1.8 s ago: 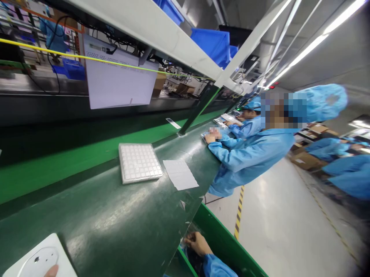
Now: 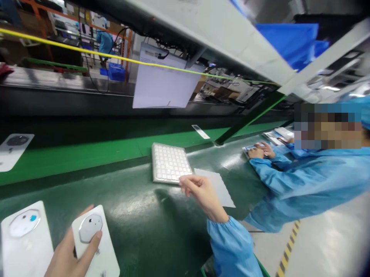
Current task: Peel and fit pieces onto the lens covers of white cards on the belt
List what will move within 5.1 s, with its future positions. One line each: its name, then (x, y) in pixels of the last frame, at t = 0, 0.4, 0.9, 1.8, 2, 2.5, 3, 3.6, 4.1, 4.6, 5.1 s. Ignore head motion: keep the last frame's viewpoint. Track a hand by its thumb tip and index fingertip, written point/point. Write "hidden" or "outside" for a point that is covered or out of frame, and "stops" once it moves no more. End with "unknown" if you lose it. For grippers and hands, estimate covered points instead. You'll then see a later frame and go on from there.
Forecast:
white card with round lens cover: hidden (95, 264) (95, 270) (97, 269) (98, 269) (98, 270) (98, 269) (99, 269) (94, 271) (90, 203) (93, 157)
white card with round lens cover: (28, 245) (28, 245) (28, 245) (28, 245) (28, 245) (28, 245) (28, 245) (28, 245) (28, 245) (19, 263) (24, 256)
small clear lens piece: hidden (115, 228) (107, 240) (106, 237) (106, 238) (105, 238) (104, 237) (105, 237) hidden hidden hidden
right hand: (179, 178)/(177, 185) (112, 227)/(117, 236) (105, 241)/(109, 247) (106, 237)/(109, 243) (106, 238)/(108, 243) (105, 238)/(107, 243) (103, 238)/(106, 243) (102, 242)/(109, 237) (102, 246)/(98, 244) (95, 203)/(97, 208) (107, 166)/(118, 149)

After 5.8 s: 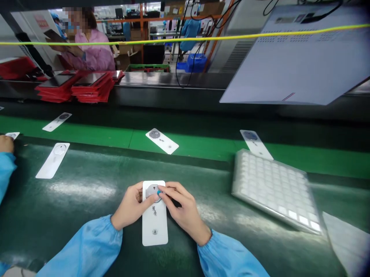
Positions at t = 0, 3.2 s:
left hand: (161, 196)/(159, 188) (162, 196)/(155, 181)
right hand: (162, 195)/(156, 189) outside

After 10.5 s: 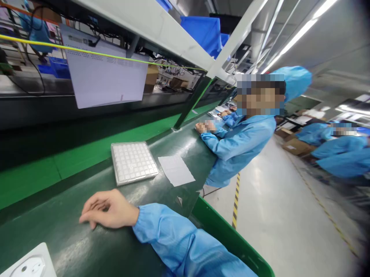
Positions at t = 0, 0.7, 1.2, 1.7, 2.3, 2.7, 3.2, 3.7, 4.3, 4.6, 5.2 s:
white card with round lens cover: (32, 269) outside outside outside outside outside outside outside outside outside outside
small clear lens piece: hidden hidden hidden hidden (47, 276) (47, 273) (54, 273) (58, 274) (60, 259) (62, 258) (56, 273)
right hand: (76, 231)/(82, 219) (66, 257)/(68, 237) (55, 248)/(61, 244) (59, 245)/(65, 239) outside (45, 276)/(53, 275) (54, 274)/(59, 274) outside (55, 262)/(67, 263) (55, 261)/(68, 265) (57, 271)/outside

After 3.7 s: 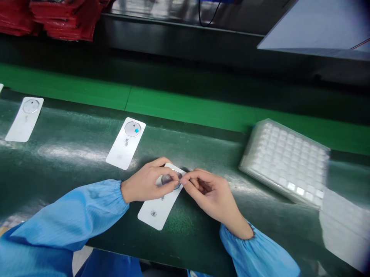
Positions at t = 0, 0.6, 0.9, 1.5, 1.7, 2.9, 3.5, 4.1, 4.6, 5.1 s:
white card with round lens cover: (161, 198) (164, 189) (170, 187) (172, 193) (171, 192) (172, 192) (173, 192) (174, 192) (172, 192) (167, 183)
small clear lens piece: (180, 180) (186, 173) (187, 174) (180, 178) (180, 178) (183, 178) (183, 177) (182, 176) hidden hidden
left hand: (177, 182)/(178, 185) (170, 174)/(181, 168) (174, 174)/(180, 168) (179, 180)/(181, 179) (179, 178)/(179, 179) (179, 179)/(183, 160) (180, 180)/(183, 162) (179, 180)/(183, 162) (182, 181)/(180, 158) (174, 167)/(170, 155)
right hand: (181, 180)/(182, 185) (188, 173)/(185, 179) (188, 172)/(184, 180) (183, 179)/(180, 183) (183, 179)/(180, 181) (185, 178)/(185, 186) (185, 178)/(185, 186) (185, 175)/(189, 184) (184, 177)/(179, 180) (170, 195)/(176, 204)

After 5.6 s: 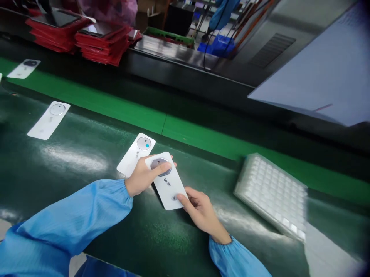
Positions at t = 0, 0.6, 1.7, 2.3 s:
white card with round lens cover: (167, 182) (177, 133) (175, 116) (175, 116)
white card with round lens cover: (135, 154) (136, 157) (161, 193) (162, 197)
left hand: (173, 164)/(172, 160) (150, 149)/(138, 125) (174, 173)/(167, 153) (177, 178)/(174, 160)
right hand: (176, 195)/(173, 201) (186, 144)/(182, 152) (173, 183)/(170, 174) (179, 180)/(174, 178)

